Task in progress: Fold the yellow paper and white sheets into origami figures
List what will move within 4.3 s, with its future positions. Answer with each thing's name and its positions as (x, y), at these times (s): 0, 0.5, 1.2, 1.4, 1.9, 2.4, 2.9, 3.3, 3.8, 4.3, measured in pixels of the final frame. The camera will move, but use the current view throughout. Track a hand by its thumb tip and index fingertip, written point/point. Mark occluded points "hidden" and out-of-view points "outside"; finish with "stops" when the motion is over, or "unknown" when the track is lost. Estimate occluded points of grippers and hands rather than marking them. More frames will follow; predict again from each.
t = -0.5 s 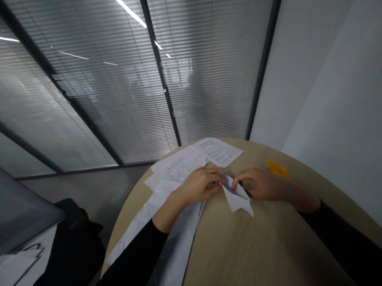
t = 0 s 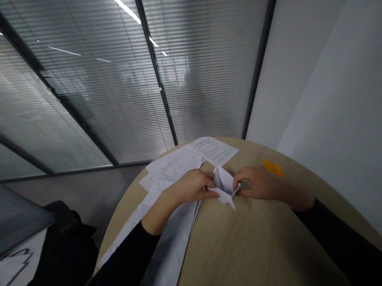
white origami paper boat: (224, 188) (225, 185) (223, 186) (227, 191) (231, 200) (228, 206) (227, 208) stops
left hand: (220, 196)/(213, 198) (216, 185)/(209, 189) (223, 184)/(220, 188) (223, 186)/(216, 193) (214, 201)/(210, 201) (219, 200)/(216, 195) (215, 204)/(213, 202) (216, 205)/(213, 206) (216, 214)/(218, 216) (218, 214)/(216, 215)
right hand: (236, 191)/(235, 192) (235, 185)/(243, 190) (227, 182)/(227, 182) (228, 180)/(236, 186) (229, 187)/(236, 192) (228, 195)/(225, 188) (235, 202)/(231, 193) (237, 204)/(234, 206) (244, 226)/(226, 211) (246, 235)/(235, 206)

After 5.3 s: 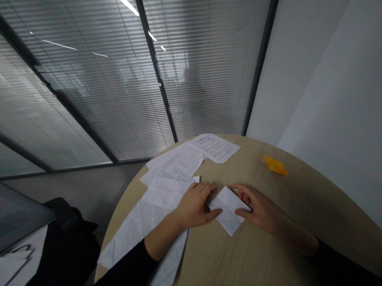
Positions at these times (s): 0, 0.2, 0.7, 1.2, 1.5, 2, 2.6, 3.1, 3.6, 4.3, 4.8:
white origami paper boat: (230, 211) (229, 215) (234, 210) (228, 202) (229, 203) (226, 201) (228, 201) (225, 203) (219, 195) (223, 194) (223, 194)
left hand: (220, 213)/(219, 189) (222, 215)/(220, 193) (224, 210)/(221, 210) (223, 213)/(220, 215) (220, 206)/(223, 200) (220, 206)/(225, 206) (222, 212)/(226, 206) (222, 205)/(223, 205) (222, 199)/(215, 205) (213, 196)/(214, 194) (220, 197)/(218, 189)
right hand: (239, 210)/(231, 189) (237, 214)/(239, 209) (245, 201)/(243, 207) (239, 210)/(233, 210) (239, 204)/(228, 193) (237, 214)/(219, 202) (237, 212)/(225, 192) (233, 208)/(225, 203) (228, 193)/(226, 198) (235, 193)/(228, 188) (230, 196)/(226, 190)

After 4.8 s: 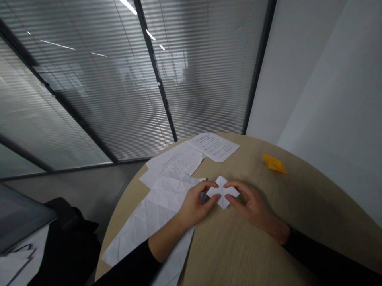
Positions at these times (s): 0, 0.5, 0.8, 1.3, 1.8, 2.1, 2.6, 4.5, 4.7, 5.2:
white origami paper boat: (222, 192) (222, 193) (222, 193) (222, 197) (222, 198) (222, 198) (222, 195) (241, 181) (276, 158) (290, 163)
left hand: (218, 196)/(217, 187) (222, 196)/(218, 201) (222, 202)/(217, 202) (221, 195)/(218, 197) (220, 192)/(218, 198) (218, 191)/(220, 195) (211, 185)/(212, 189) (213, 187)/(211, 191) (214, 190)/(214, 193) (219, 198)/(220, 199)
right hand: (229, 195)/(225, 189) (224, 195)/(224, 194) (226, 194)/(225, 193) (227, 195)/(226, 197) (228, 192)/(228, 198) (229, 191)/(229, 197) (232, 187)/(230, 192) (262, 185)/(264, 190) (292, 166)/(291, 173) (298, 173)/(306, 175)

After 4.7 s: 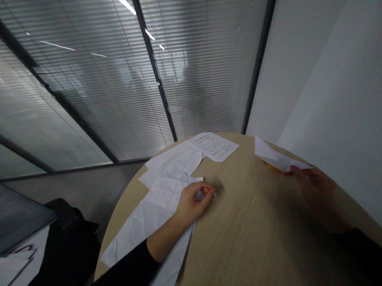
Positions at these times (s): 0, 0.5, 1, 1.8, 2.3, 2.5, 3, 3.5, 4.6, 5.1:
white origami paper boat: (276, 157) (290, 163) stops
creased white paper sheet: (162, 210) (162, 210) (162, 210) (168, 224) (181, 217) (208, 219) (238, 235) (247, 224) (244, 224) (243, 223)
left hand: (213, 190)/(214, 193) (218, 198)/(219, 199) (214, 201)/(215, 187) (174, 181)/(162, 170) unknown
right hand: (292, 166)/(290, 172) (298, 172)/(306, 175) (300, 171)/(302, 161) (200, 190)/(198, 181) (214, 169)/(213, 167) (232, 166)/(230, 162) (229, 217)/(219, 192) (244, 192)/(238, 174) (247, 188)/(245, 172) (247, 189)/(244, 174)

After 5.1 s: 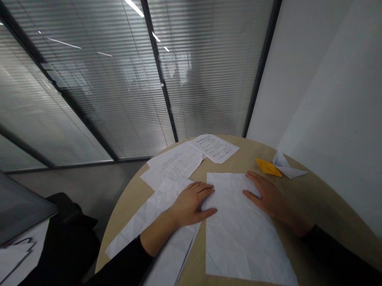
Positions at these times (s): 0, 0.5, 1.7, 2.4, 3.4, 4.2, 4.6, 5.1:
creased white paper sheet: (240, 221) (237, 219) (236, 219) (239, 219) (231, 187) (229, 192) (229, 192) (233, 193)
left hand: (216, 213)/(218, 193) (215, 212)/(218, 193) (210, 232)/(219, 200) (216, 238)/(222, 213) (209, 195)/(200, 200) (213, 205)/(218, 195) (215, 216)/(217, 195) (212, 205)/(215, 200)

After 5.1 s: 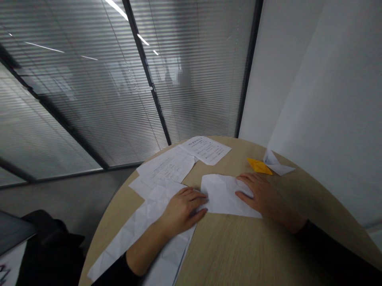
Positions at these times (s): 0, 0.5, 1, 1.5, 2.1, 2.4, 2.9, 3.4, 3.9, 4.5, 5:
creased white paper sheet: (227, 195) (231, 216) (235, 225) (229, 236) (224, 223) (225, 218) (224, 202) (226, 212) (229, 218) (235, 225) (228, 224)
left hand: (205, 211)/(209, 205) (202, 206)/(207, 202) (209, 217)/(214, 203) (212, 232)/(217, 208) (210, 219)/(212, 213) (213, 251)/(217, 216) (203, 214)/(214, 210) (215, 235)/(214, 210) (210, 221)/(218, 224) (206, 226)/(218, 230) (208, 211)/(209, 192)
right hand: (238, 191)/(234, 181) (239, 192)/(238, 194) (236, 200)/(239, 207) (236, 200)/(236, 204) (233, 216)/(223, 193) (233, 209)/(226, 195) (236, 203)/(230, 187) (237, 205)/(234, 200) (238, 209)/(226, 195) (236, 204)/(226, 185) (236, 207)/(227, 190)

